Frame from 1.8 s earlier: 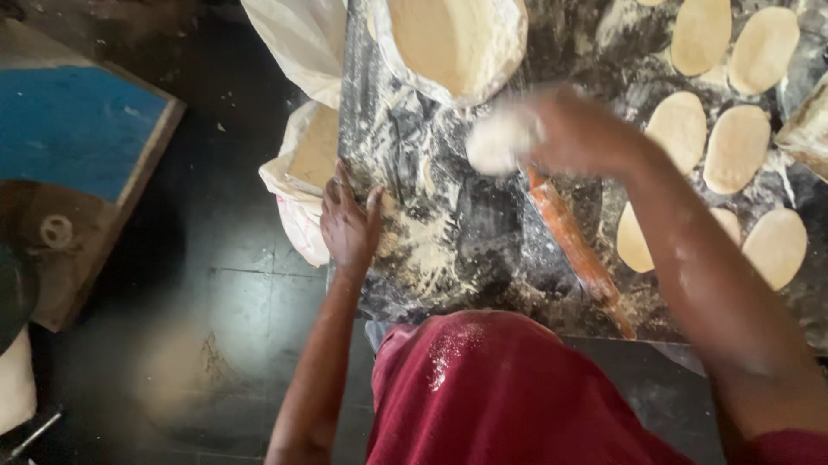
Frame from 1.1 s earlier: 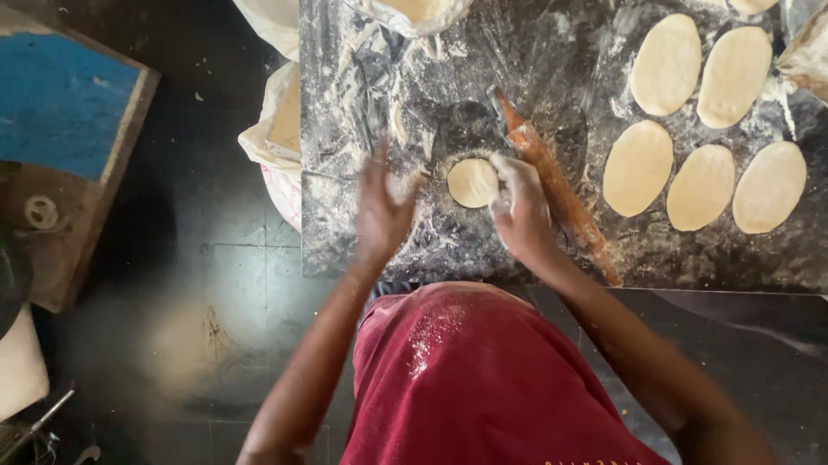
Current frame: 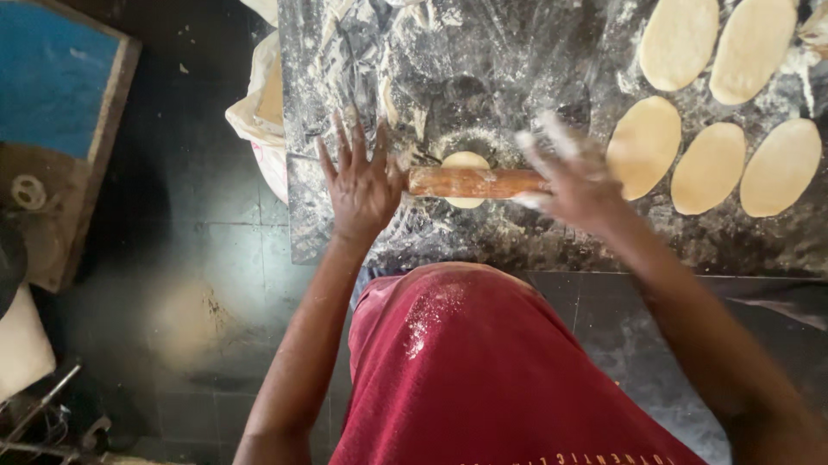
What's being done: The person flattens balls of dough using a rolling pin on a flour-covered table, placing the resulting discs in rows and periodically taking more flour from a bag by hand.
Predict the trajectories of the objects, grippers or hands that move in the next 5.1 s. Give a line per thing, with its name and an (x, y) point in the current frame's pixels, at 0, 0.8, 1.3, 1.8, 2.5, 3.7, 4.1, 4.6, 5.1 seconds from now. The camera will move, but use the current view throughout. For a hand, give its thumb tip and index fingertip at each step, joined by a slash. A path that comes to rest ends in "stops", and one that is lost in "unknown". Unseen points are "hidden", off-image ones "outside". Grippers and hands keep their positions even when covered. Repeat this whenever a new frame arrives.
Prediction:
wooden rolling pin: (474, 183) (474, 212) (464, 194) (542, 94) (723, 42) (465, 187) (470, 81) (468, 191) (460, 196)
piece of dough: (466, 180) (461, 193) (455, 174) (455, 173) (445, 85) (455, 159) (459, 139) (457, 177) (451, 172)
left hand: (394, 160)/(378, 117) (405, 214)/(371, 165) (404, 191)/(364, 138) (446, 159)/(417, 99) (437, 78)/(438, 76) (408, 211)/(370, 142) (402, 29)/outside (413, 211)/(365, 149) (407, 211)/(360, 154)
right hand: (519, 205)/(521, 137) (543, 221)/(550, 163) (523, 205)/(537, 144) (584, 175)/(611, 139) (632, 157)/(691, 129) (526, 217)/(544, 153) (549, 44)/(567, 2) (530, 197)/(543, 138) (521, 202)/(536, 138)

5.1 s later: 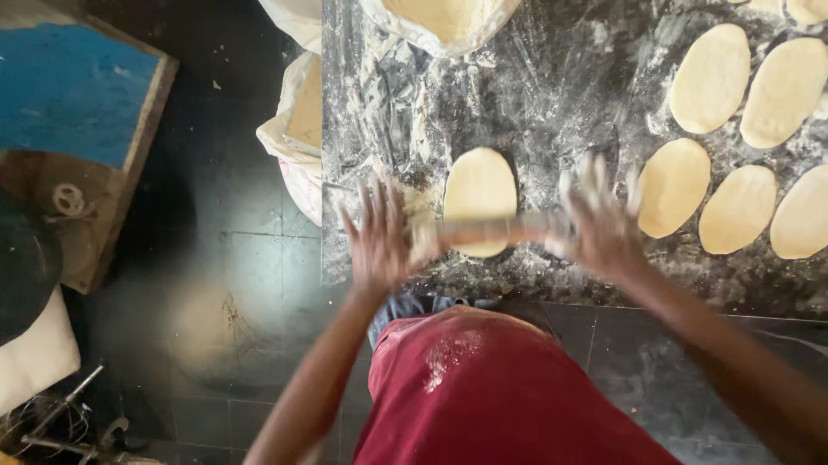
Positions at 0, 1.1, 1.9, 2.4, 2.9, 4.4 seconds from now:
wooden rolling pin: (492, 231) (554, 187) (557, 176) stops
piece of dough: (480, 201) (497, 197) (579, 152) outside outside outside
left hand: (435, 239)/(389, 182) (483, 194)/(456, 141) (552, 130)/(556, 64) (468, 167)/(459, 133) (473, 168)/(469, 144) (413, 139)/(373, 101)
right hand: (549, 233)/(566, 170) (595, 254)/(624, 239) (562, 134)/(562, 121) (620, 59)/(643, 10) outside outside

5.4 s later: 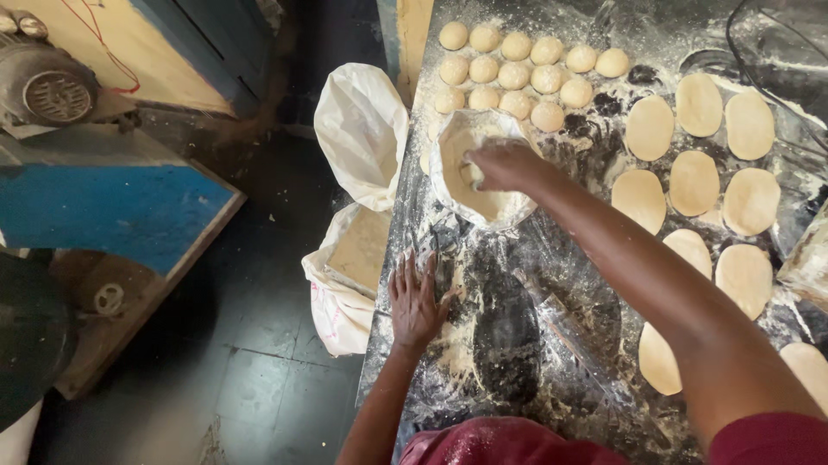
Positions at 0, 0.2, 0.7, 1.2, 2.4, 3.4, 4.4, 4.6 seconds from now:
wooden rolling pin: (578, 342) (578, 342) (578, 342) (578, 342) (578, 342) (578, 342) (515, 345) (511, 289)
piece of dough: (474, 171) (473, 168) (468, 169) (469, 167) (537, 261) (533, 365) (521, 346) (512, 315)
left hand: (455, 295)/(428, 253) (456, 292)/(428, 251) (453, 291)/(426, 250) (452, 288)/(427, 250) (454, 285)/(430, 250) (497, 352)/(480, 318) (451, 300)/(427, 262) (449, 240)/(420, 204)
right hand: (472, 182)/(461, 153) (493, 172)/(479, 169) (489, 171)/(477, 170) (478, 177)/(463, 147) (544, 271)/(532, 225) (542, 362)/(552, 330) (586, 347)/(589, 294) (583, 271)/(593, 239)

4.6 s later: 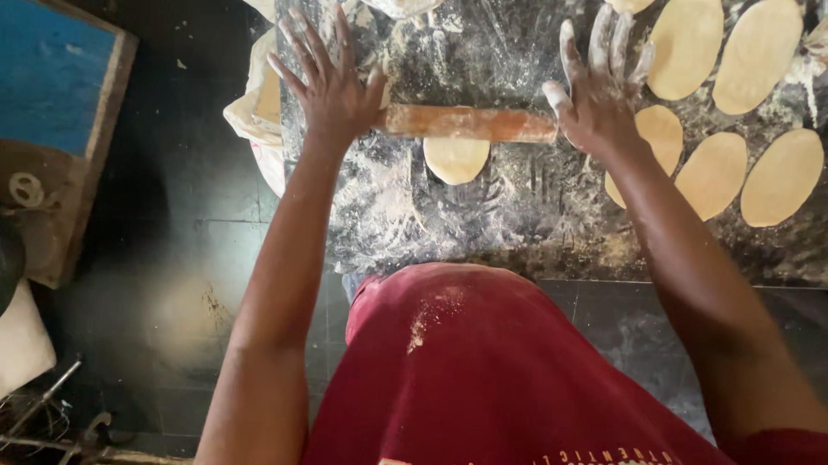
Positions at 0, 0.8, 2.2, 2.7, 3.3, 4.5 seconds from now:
wooden rolling pin: (468, 124) (473, 193) (779, 100) (755, 91) (511, 140) (481, 201)
piece of dough: (457, 150) (459, 175) (463, 194) (492, 25) (472, 167) (468, 169)
left hand: (382, 64)/(335, 14) (417, 183)/(361, 117) (465, 180)/(461, 154) (484, 52)/(497, 47) (487, 260)/(477, 194) (419, 201)/(376, 140)
right hand: (552, 87)/(569, 43) (537, 177)/(558, 110) (653, 185)/(701, 160) (641, 197)/(678, 171) (554, 204)/(584, 178) (525, 227)/(561, 154)

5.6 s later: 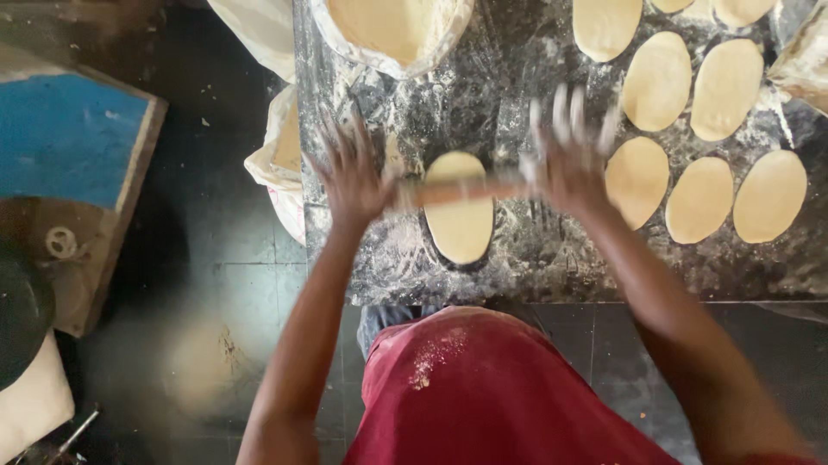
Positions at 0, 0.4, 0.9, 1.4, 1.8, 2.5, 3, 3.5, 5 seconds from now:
wooden rolling pin: (461, 191) (466, 217) (592, 157) outside outside (804, 119) (501, 188) (473, 205) (477, 212)
piece of dough: (458, 208) (460, 196) (457, 197) (471, 198) (571, 86) (577, 115) (565, 116) stops
left hand: (403, 166)/(356, 120) (412, 216)/(370, 162) (476, 203)/(453, 137) (507, 178)/(508, 156) (579, 127)/(581, 124) (591, 227)/(615, 144) (470, 201)/(425, 148) (433, 212)/(405, 165) (436, 214)/(413, 160)
right hand: (507, 182)/(537, 107) (512, 229)/(530, 170) (608, 249)/(639, 221) (741, 260)/(774, 251) (751, 263)/(777, 254) (697, 218)/(723, 209) (537, 251)/(553, 229) (541, 52)/(560, 14) outside

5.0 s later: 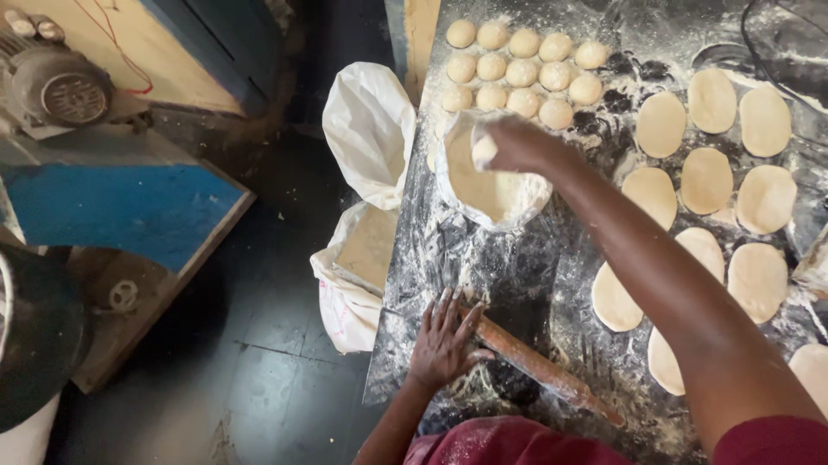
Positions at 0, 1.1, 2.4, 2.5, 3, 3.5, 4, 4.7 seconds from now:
wooden rolling pin: (533, 363) (533, 363) (533, 363) (533, 363) (502, 399) (485, 425) (495, 412) (498, 358)
piece of dough: (485, 151) (483, 164) (485, 167) (510, 161) (550, 302) (514, 321) (496, 333) (492, 341)
left hand: (492, 356)/(478, 301) (488, 354)/(476, 297) (485, 354)/(476, 299) (489, 357)/(474, 305) (468, 393)/(470, 367) (452, 428)/(451, 396) (465, 425)/(456, 391) (457, 374)/(440, 300)
right hand: (483, 172)/(473, 136) (497, 159)/(479, 148) (487, 180)/(490, 152) (500, 177)/(512, 136) (544, 307)/(538, 282) (522, 332)/(516, 306) (564, 330)/(557, 311) (549, 397)/(561, 334)

